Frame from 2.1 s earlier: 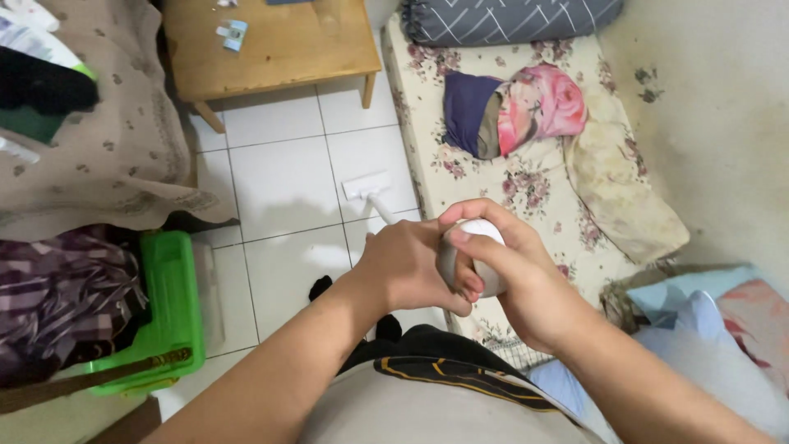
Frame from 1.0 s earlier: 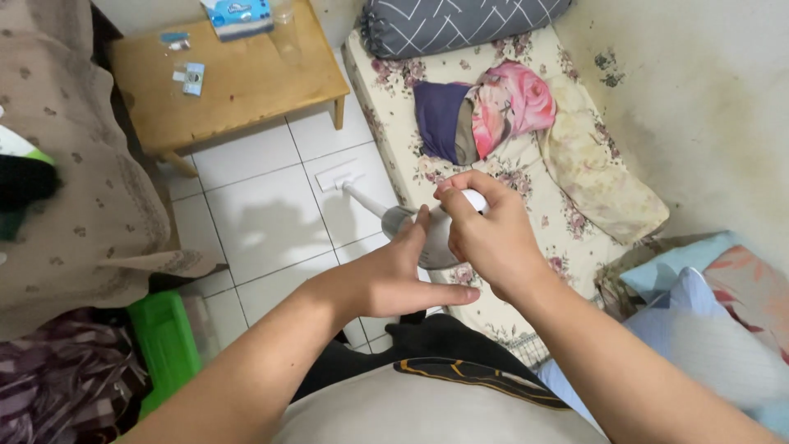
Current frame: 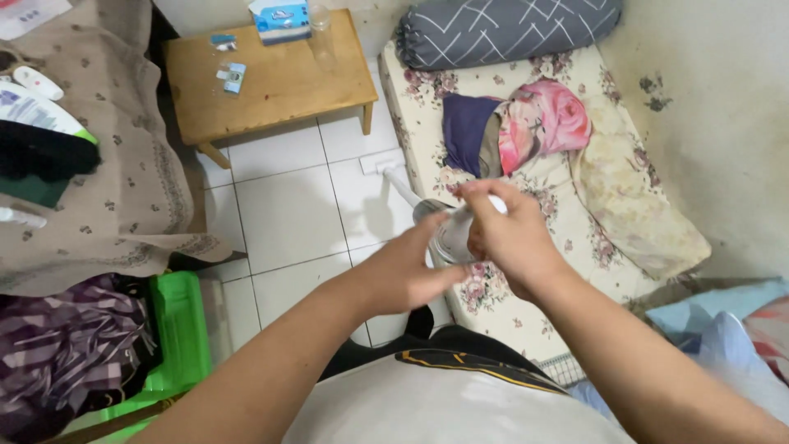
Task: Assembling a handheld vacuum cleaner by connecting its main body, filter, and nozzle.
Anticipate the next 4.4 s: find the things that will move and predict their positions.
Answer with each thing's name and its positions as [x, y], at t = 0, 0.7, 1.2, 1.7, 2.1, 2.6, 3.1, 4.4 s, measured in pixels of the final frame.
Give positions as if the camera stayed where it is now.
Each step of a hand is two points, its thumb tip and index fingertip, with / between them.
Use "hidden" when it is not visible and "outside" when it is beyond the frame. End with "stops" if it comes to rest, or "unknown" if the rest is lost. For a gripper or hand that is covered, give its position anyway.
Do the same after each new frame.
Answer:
white stick vacuum cleaner: [449, 234] [444, 231] [447, 238] [467, 268] [449, 243] [477, 283] [441, 254] [466, 241]
left hand: [465, 275]/[443, 214] [456, 271]/[437, 215] [473, 292]/[441, 224] [495, 317]/[473, 281] [466, 291]/[449, 223] [499, 327]/[481, 275] [473, 312]/[449, 255] [459, 268]/[448, 248]
right hand: [466, 189]/[456, 194] [465, 198]/[454, 200] [502, 195]/[468, 219] [508, 213]/[487, 236] [494, 199]/[475, 216] [530, 215]/[512, 234] [465, 234]/[459, 242] [469, 191]/[466, 210]

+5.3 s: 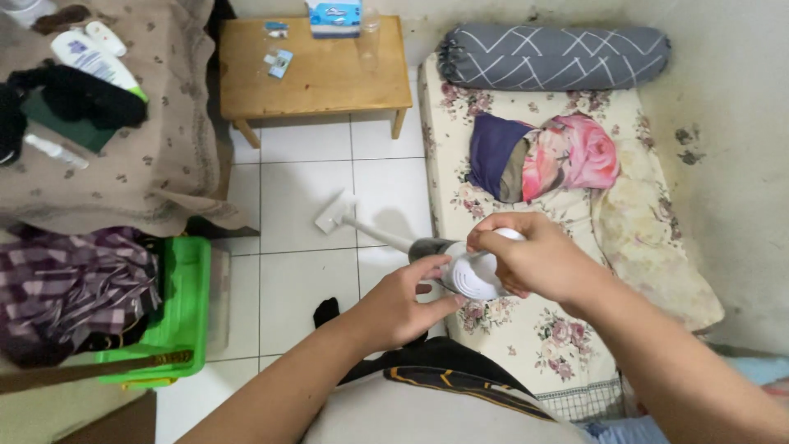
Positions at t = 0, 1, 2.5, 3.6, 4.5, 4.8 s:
white stick vacuum cleaner: [459, 268] [409, 241] [400, 258] [344, 241] [358, 257] [371, 269]
left hand: [462, 304]/[449, 261] [432, 274]/[403, 224] [452, 288]/[397, 235] [390, 284]/[340, 225] [411, 294]/[356, 220] [401, 313]/[383, 251]
right hand: [475, 239]/[471, 254] [422, 220]/[417, 237] [404, 238]/[408, 248] [337, 228]/[339, 229] [348, 226]/[345, 233] [357, 233]/[346, 239]

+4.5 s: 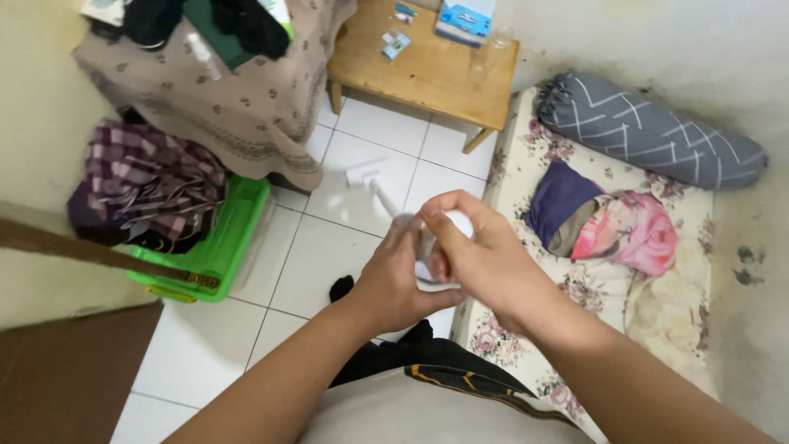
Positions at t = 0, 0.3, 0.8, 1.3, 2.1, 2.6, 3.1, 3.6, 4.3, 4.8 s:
white stick vacuum cleaner: [424, 249] [436, 265] [436, 270] [430, 265] [414, 266] [416, 329] [418, 430] [384, 418] outside outside
left hand: [464, 301]/[429, 211] [449, 316]/[448, 250] [422, 322]/[441, 257] [419, 310]/[436, 246] [399, 309]/[417, 266] [397, 385]/[395, 357] outside outside/[377, 419] outside outside/[300, 436]
right hand: [431, 218]/[422, 222] [443, 228]/[424, 229] [458, 225]/[434, 227] [455, 235]/[434, 233] [405, 268]/[419, 237] [402, 340]/[405, 308] [412, 426]/[406, 399] [386, 429]/[376, 408] outside outside/[323, 415]

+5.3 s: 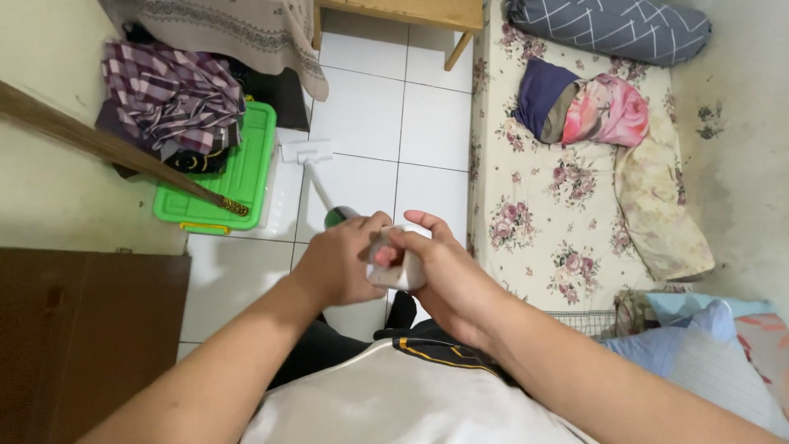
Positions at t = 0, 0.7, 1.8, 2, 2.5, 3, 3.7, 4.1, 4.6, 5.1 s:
white stick vacuum cleaner: [382, 254] [364, 228] [377, 242] [374, 239] [375, 248] [381, 248] [386, 250] [392, 244] [403, 228] [472, 256]
left hand: [389, 281]/[388, 235] [354, 270]/[367, 214] [361, 298]/[378, 234] [365, 284]/[376, 225] [366, 292]/[376, 233] [367, 307]/[381, 245] [373, 304]/[383, 245] [382, 298]/[387, 236] [418, 270]/[401, 201] [445, 299]/[432, 247]
right hand: [401, 235]/[405, 217] [362, 264]/[381, 191] [381, 280]/[396, 196] [375, 278]/[388, 203] [376, 286]/[387, 208] [387, 287]/[398, 199] [393, 294]/[397, 203] [399, 287]/[401, 200] [415, 194]/[410, 175] [488, 222]/[478, 227]

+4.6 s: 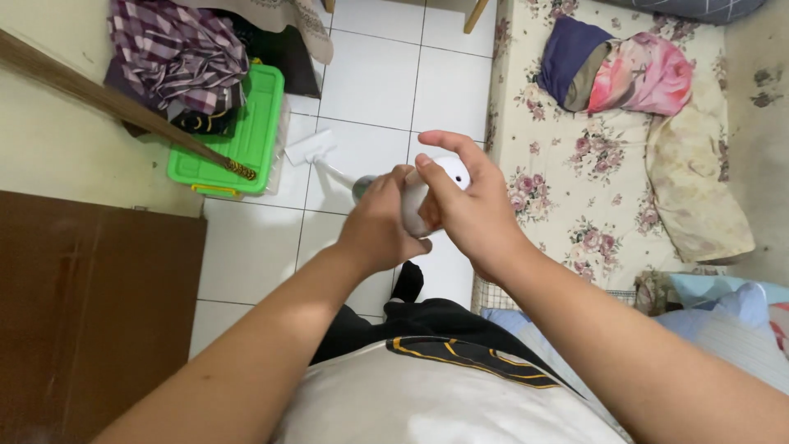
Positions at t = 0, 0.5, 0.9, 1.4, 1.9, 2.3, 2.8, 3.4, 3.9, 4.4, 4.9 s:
white stick vacuum cleaner: [411, 201] [479, 233] [456, 228] [467, 217] [498, 225] [448, 220] [538, 229] [455, 195] [476, 188] [512, 211] [463, 209]
left hand: [427, 246]/[412, 172] [452, 277]/[443, 222] [448, 269]/[443, 217] [454, 267]/[448, 222] [453, 267]/[449, 225] [462, 283]/[428, 227] [561, 311]/[508, 240] [480, 245]/[458, 179] [474, 231]/[462, 185] [488, 220]/[490, 198] [486, 264]/[456, 198]
right hand: [420, 165]/[418, 144] [497, 197]/[488, 202] [471, 198]/[467, 207] [482, 191]/[477, 198] [509, 194]/[507, 200] [468, 207]/[464, 210] [570, 205]/[562, 198] [476, 184]/[473, 182] [505, 165]/[499, 168] [530, 171]/[525, 179] [486, 190]/[482, 195]

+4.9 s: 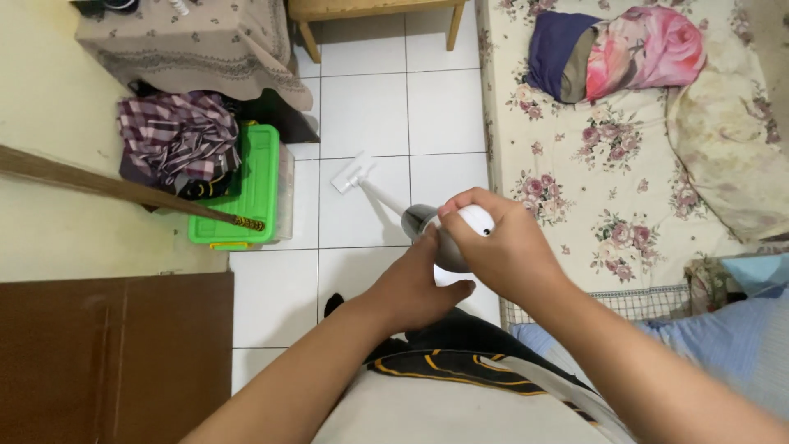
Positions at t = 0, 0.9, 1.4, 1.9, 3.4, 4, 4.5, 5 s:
white stick vacuum cleaner: [436, 234] [458, 237] [475, 232] [454, 250] [405, 333] [428, 340] [425, 312] [440, 298]
left hand: [471, 286]/[436, 221] [486, 312]/[447, 224] [502, 281]/[481, 221] [485, 295]/[475, 239] [398, 315]/[444, 305] [416, 305]/[432, 295] [421, 302]/[441, 307] [433, 318]/[438, 294]
right hand: [448, 216]/[450, 219] [476, 218]/[466, 218] [498, 216]/[492, 219] [477, 240]/[472, 242] [428, 300]/[429, 267] [427, 337]/[431, 308] [437, 302]/[438, 293] [466, 282]/[467, 278]

